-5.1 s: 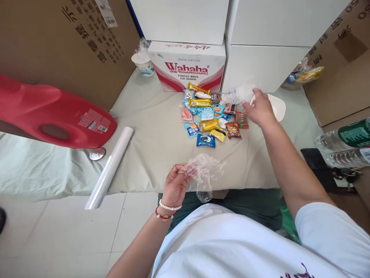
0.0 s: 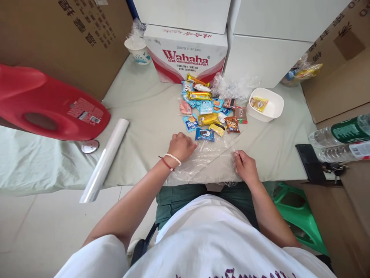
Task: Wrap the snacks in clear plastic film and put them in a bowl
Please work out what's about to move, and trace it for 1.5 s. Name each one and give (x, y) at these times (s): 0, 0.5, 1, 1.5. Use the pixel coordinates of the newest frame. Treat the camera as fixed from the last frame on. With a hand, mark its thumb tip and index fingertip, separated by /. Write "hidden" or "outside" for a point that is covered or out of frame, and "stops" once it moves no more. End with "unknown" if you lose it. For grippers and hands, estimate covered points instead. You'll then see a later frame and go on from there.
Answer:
clear plastic film sheet: (209, 161) (216, 158) (209, 152) (213, 156)
left hand: (196, 140)/(190, 147) (201, 146)/(196, 148) (185, 119)/(182, 123) (217, 128)/(227, 112)

